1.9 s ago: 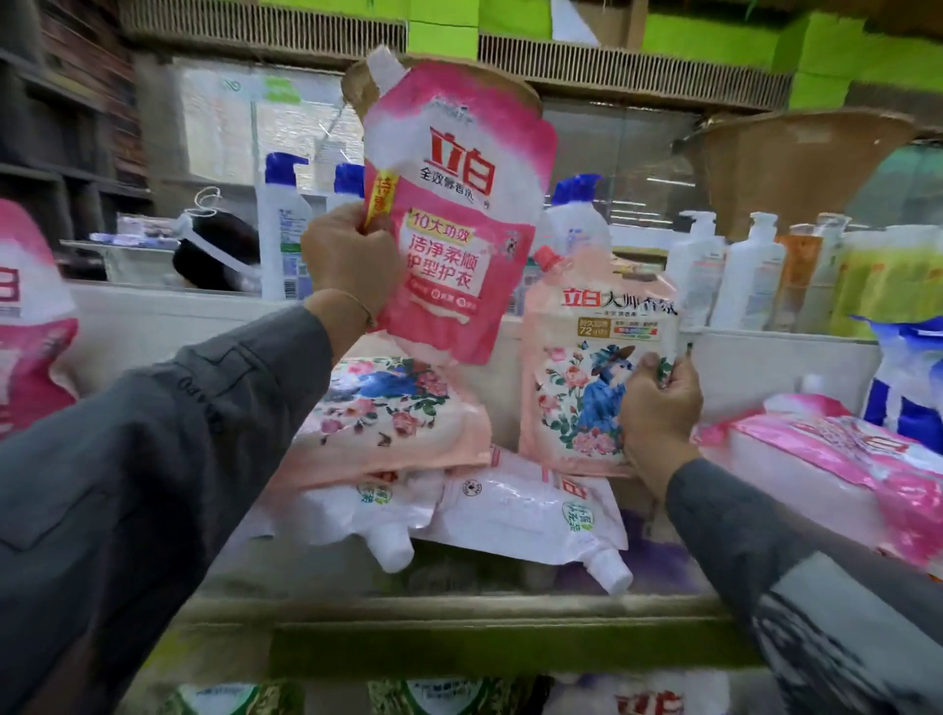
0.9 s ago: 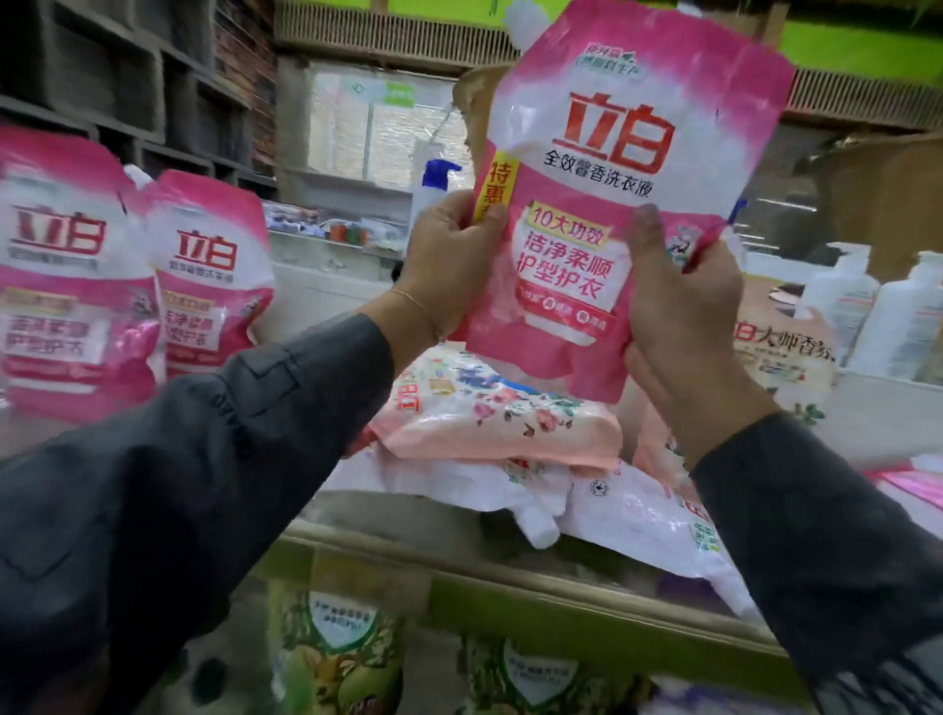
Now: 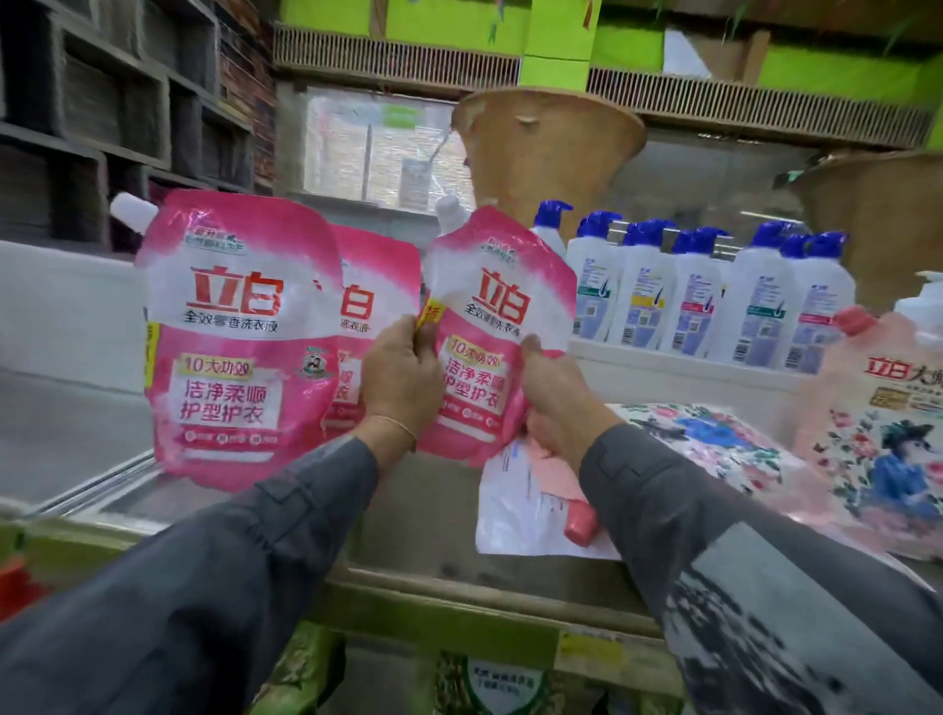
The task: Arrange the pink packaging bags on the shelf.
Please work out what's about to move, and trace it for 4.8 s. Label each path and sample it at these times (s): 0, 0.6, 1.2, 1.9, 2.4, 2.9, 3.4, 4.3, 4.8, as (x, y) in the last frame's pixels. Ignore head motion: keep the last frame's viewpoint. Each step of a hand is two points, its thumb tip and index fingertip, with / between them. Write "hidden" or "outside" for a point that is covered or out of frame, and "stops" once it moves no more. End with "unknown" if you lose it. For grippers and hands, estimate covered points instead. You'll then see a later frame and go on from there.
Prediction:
pink and white spouted detergent pouch: (489, 332) (498, 349) (493, 350) stops
pink and white spouted detergent pouch: (528, 509) (528, 509) (528, 509) (528, 509) (528, 509) (528, 509) (528, 509) (574, 519) (679, 509)
peach floral detergent pouch: (707, 450) (707, 450) (778, 485) (929, 475) outside outside outside outside outside
left hand: (426, 322)/(431, 349) (444, 368)/(434, 367) (579, 439)/(538, 405) outside outside outside outside/(918, 389) (720, 504)/(715, 452) (709, 484)/(691, 461)
right hand: (518, 338)/(501, 362) (531, 361)/(543, 368) (640, 507)/(638, 455) outside outside outside outside (774, 585)/(720, 526) (717, 463)/(695, 451)

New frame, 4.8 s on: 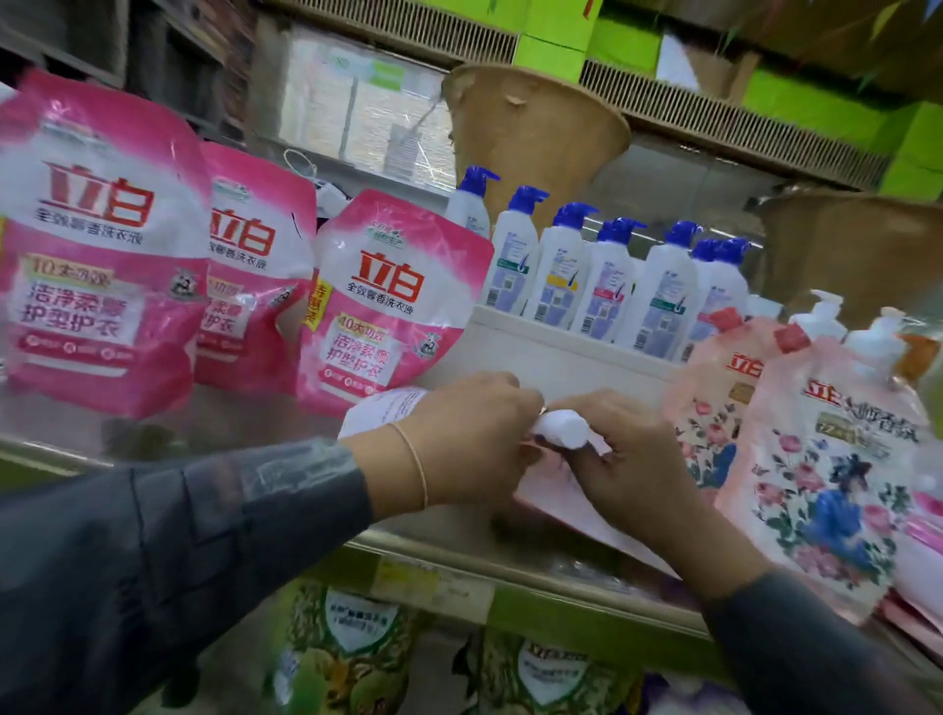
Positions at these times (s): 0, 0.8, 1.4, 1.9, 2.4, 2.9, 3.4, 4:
pink and white spouted detergent pouch: (548, 475) (401, 344) (376, 325) (347, 307) (357, 318) stops
pink and white spouted detergent pouch: (643, 527) (643, 527) (643, 527) (643, 527) (643, 527) (643, 527) (565, 467) (606, 459)
left hand: (546, 439)/(538, 419) (370, 234)/(365, 239) (342, 249)/(263, 174) (458, 359)/(453, 267) (722, 580)/(720, 438) (712, 584)/(724, 475) (682, 543)/(672, 528) (621, 425)/(637, 424)
right hand: (552, 419)/(541, 410) (390, 379)/(419, 356) (356, 342)/(380, 339) (454, 359)/(479, 357) (694, 460)/(690, 449) (707, 468)/(705, 452) (710, 468)/(712, 456) (696, 429)/(666, 450)

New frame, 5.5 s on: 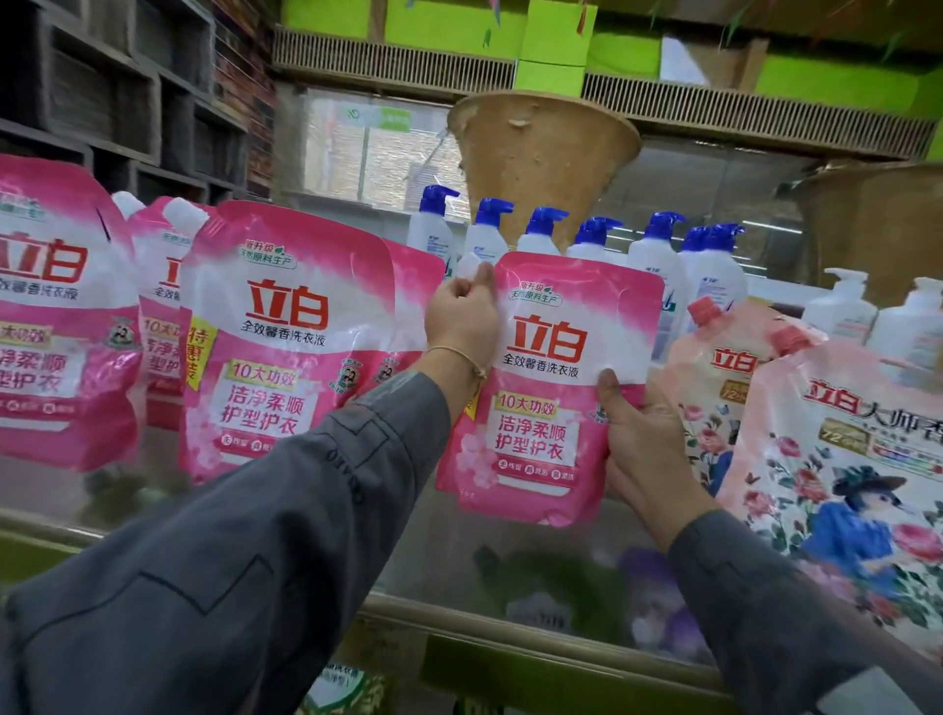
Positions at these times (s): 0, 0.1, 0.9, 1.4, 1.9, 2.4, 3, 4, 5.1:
pink and white spouted detergent pouch: (548, 386) (547, 387) (532, 375) (536, 377) (535, 365) (512, 389) stops
left hand: (486, 260)/(487, 293) (483, 265)/(486, 289) (531, 430)/(478, 341) (536, 458)/(491, 371) (566, 429)/(557, 365) (929, 591)/outside outside outside outside/(895, 321)
right hand: (597, 377)/(592, 383) (592, 376)/(587, 384) (521, 455)/(546, 428) (531, 451)/(564, 438) (567, 428)/(576, 420) (913, 527)/(900, 523) outside outside outside

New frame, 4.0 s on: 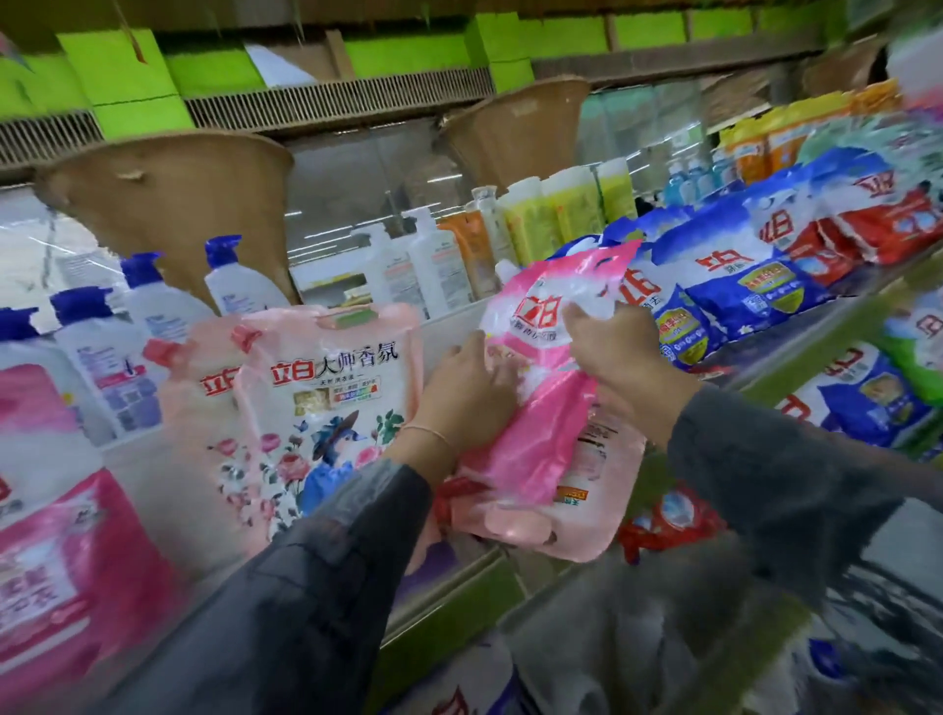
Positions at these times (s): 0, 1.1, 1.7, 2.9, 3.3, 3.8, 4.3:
pink and white spouted detergent pouch: (548, 369) (279, 390) outside outside outside stops
peach floral detergent pouch: (203, 435) (203, 435) (203, 435) (203, 435) (203, 435) (170, 431) (132, 425)
peach floral detergent pouch: (327, 427) (327, 427) (327, 427) (327, 427) (327, 449) (298, 457) (249, 464)
left hand: (507, 359)/(493, 342) (155, 369)/(141, 331) outside outside (262, 495)/(235, 448) (294, 465)/(257, 437) (233, 469)/(176, 467)
right hand: (570, 299)/(580, 332) (267, 288)/(261, 283) outside (13, 597)/(121, 487) (302, 450)/(323, 402) (300, 481)/(337, 429) (271, 446)/(292, 424)

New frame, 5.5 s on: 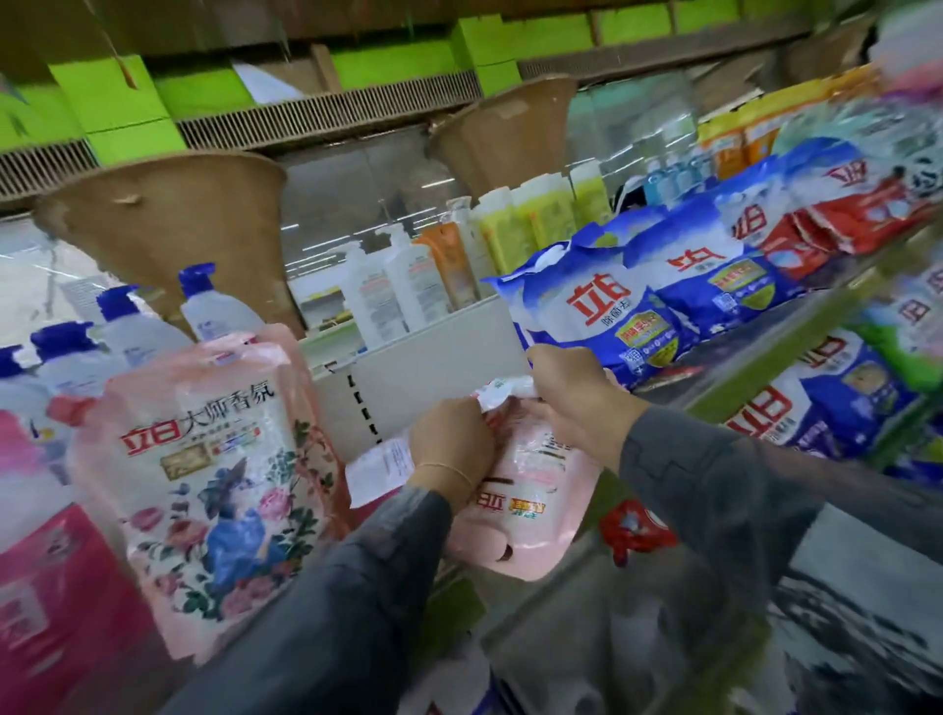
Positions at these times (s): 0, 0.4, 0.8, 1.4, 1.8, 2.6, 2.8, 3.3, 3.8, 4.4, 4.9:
pink and white spouted detergent pouch: (442, 439) (427, 396) (378, 387) (91, 512) outside outside outside outside outside stops
peach floral detergent pouch: (528, 494) (528, 494) (528, 494) (528, 494) (528, 494) (528, 494) (528, 494) (528, 494) (528, 494) (555, 418) (451, 398)
left hand: (493, 407)/(473, 425) (387, 339)/(400, 385) (290, 354)/(301, 402) outside outside outside outside outside (249, 580)/(241, 496) (536, 500)/(542, 488) (415, 363)/(431, 369)
right hand: (530, 359)/(531, 360) (436, 330)/(471, 333) (388, 359)/(402, 371) (140, 453)/(182, 471) outside outside outside outside (272, 496)/(276, 497) (495, 422)/(508, 438) (476, 407)/(495, 410)

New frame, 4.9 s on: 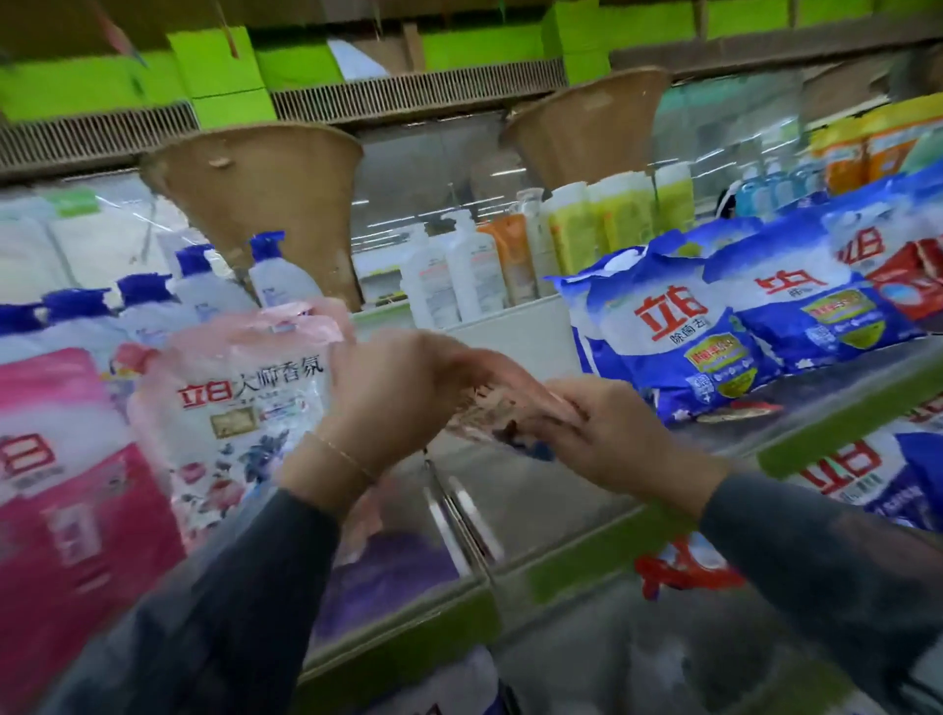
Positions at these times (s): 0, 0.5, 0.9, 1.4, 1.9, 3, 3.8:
peach floral detergent pouch: (501, 401) (291, 448) (187, 490) (170, 500) (149, 505) (174, 496) (183, 497)
left hand: (469, 360)/(484, 367) (306, 352)/(195, 247) (255, 501)/(138, 410) (246, 495)/(168, 435) (232, 505)/(115, 448) (227, 509)/(156, 477) (188, 525)/(154, 501)
right hand: (526, 414)/(545, 420) (391, 393)/(398, 423) (332, 416)/(330, 429) (302, 431)/(308, 441) (276, 457)/(310, 461) (268, 457)/(285, 473) (284, 456)/(318, 470)

